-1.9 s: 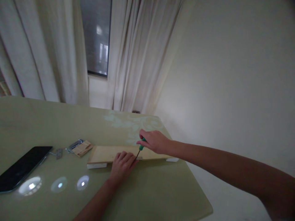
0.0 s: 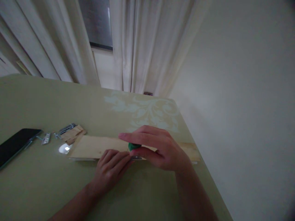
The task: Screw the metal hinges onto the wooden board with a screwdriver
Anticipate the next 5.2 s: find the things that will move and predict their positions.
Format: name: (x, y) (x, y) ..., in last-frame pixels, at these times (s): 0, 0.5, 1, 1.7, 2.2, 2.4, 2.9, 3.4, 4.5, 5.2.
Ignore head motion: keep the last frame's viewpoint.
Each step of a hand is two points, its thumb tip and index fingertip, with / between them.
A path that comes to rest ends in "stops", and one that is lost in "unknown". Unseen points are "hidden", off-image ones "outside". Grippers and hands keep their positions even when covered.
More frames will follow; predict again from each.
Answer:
green-handled screwdriver: (134, 147) (127, 158) (136, 151) (137, 153) (135, 153) (138, 158) (135, 150) (137, 152) (164, 147) (173, 148)
left hand: (130, 160)/(132, 157) (132, 159)/(131, 157) (133, 158)/(132, 155) (133, 158)/(132, 155) (133, 158)/(132, 156) (133, 158)/(132, 156) (134, 158)/(132, 156) (134, 156)/(132, 154) (50, 129)/(54, 131) (43, 135)/(47, 137)
right hand: (132, 152)/(120, 139) (129, 158)/(112, 143) (139, 146)/(130, 131) (133, 146)/(135, 137) (129, 150)/(132, 140) (134, 154)/(131, 144) (129, 145)/(128, 133) (136, 154)/(130, 141) (165, 138)/(167, 124) (178, 140)/(179, 123)

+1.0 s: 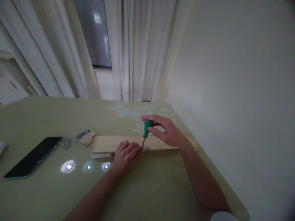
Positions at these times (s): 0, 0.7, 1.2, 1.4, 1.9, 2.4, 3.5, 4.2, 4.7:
green-handled screwdriver: (146, 132) (147, 134) (146, 133) (148, 136) (145, 133) (147, 133) (165, 126) (171, 124) (175, 123)
left hand: (142, 150)/(141, 149) (142, 150)/(141, 149) (142, 151)/(141, 149) (142, 151)/(141, 149) (143, 150)/(141, 149) (143, 150)/(141, 148) (70, 135)/(72, 137) (65, 140)/(67, 142) (144, 135)/(145, 138)
right hand: (148, 129)/(141, 118) (144, 129)/(144, 123) (141, 131)/(143, 125) (145, 133)/(142, 128) (141, 130)/(139, 123) (147, 135)/(141, 127) (165, 119)/(165, 111) (172, 118)/(172, 109) (176, 117)/(177, 108)

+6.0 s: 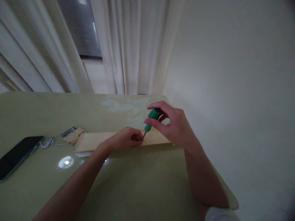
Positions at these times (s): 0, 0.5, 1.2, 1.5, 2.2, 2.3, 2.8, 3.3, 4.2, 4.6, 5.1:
green-handled screwdriver: (150, 123) (143, 126) (138, 129) stops
small silver screw: (142, 142) (141, 142) (133, 143) (132, 143) (130, 143) (131, 142) (130, 142) (131, 143) stops
left hand: (139, 145)/(141, 144) (140, 144)/(141, 145) (139, 146)/(143, 139) (139, 147)/(144, 138) (139, 149)/(145, 139) (139, 149)/(145, 138) (135, 142)/(142, 142) (135, 140)/(141, 142) (136, 143)/(141, 144) (136, 142)/(139, 145) (135, 142)/(138, 145)
right hand: (144, 120)/(147, 111) (138, 129)/(138, 121) (134, 129)/(130, 116) (136, 127)/(132, 120) (141, 126)/(131, 114) (139, 125)/(134, 114) (142, 128)/(129, 116) (137, 129)/(132, 119) (141, 123)/(132, 115) (142, 125)/(127, 114) (144, 125)/(130, 112)

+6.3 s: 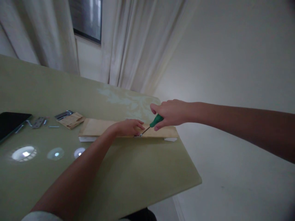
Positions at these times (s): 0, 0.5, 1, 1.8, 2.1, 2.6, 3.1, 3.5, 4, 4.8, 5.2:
small silver screw: (141, 135) (140, 135) (140, 136) (140, 136) (140, 136) (140, 136) (140, 136) (140, 136) (141, 136) (148, 132) (151, 129)
left hand: (138, 134)/(146, 132) (137, 134)/(146, 132) (151, 131)/(149, 130) (150, 132)/(146, 133) (149, 132)/(146, 134) (150, 131)/(146, 134) (150, 132)/(148, 134) (150, 132)/(148, 135) (150, 133)/(147, 134) (149, 131)/(146, 134) (149, 130)/(145, 134)
right hand: (154, 124)/(155, 115) (154, 125)/(151, 118) (153, 125)/(154, 115) (154, 119)/(162, 120) (157, 124)/(157, 120) (154, 122)/(162, 120) (157, 124)/(163, 120) (154, 124)/(156, 118) (152, 122)/(157, 117) (149, 124)/(147, 117) (153, 124)/(151, 117)

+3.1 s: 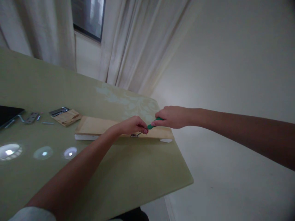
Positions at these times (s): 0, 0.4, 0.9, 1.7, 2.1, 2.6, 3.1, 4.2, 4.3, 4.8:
green-handled screwdriver: (151, 126) (149, 123) (150, 125) (153, 121) (155, 120) (154, 120) (155, 119) (156, 122) (155, 122) (160, 118)
small silver screw: (137, 136) (138, 135) (138, 136) (145, 132) (149, 129) hidden hidden hidden hidden (147, 131)
left hand: (147, 132)/(145, 134) (147, 133)/(145, 135) (147, 133)/(144, 134) (147, 131)/(142, 134) (146, 131)/(142, 134) (146, 132)/(141, 134) (146, 130)/(144, 133) (147, 133)/(142, 137) (147, 133)/(142, 137) (134, 139)/(140, 127)
right hand: (154, 124)/(160, 121) (151, 124)/(154, 118) (150, 122)/(155, 118) (147, 124)/(146, 117) (151, 124)/(149, 117) (148, 120)/(149, 118) (151, 118)/(152, 115) (151, 126)/(150, 113) (151, 126)/(149, 115) (150, 123)/(150, 117)

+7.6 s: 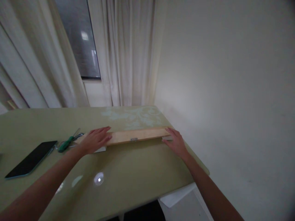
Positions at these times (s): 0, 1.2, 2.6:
green-handled screwdriver: (68, 142) (71, 136) (145, 109)
left hand: (110, 136)/(111, 129) (72, 140)/(62, 145) (130, 143)/(140, 135)
right hand: (163, 138)/(164, 129) (139, 143)/(135, 140) (140, 110)/(147, 114)

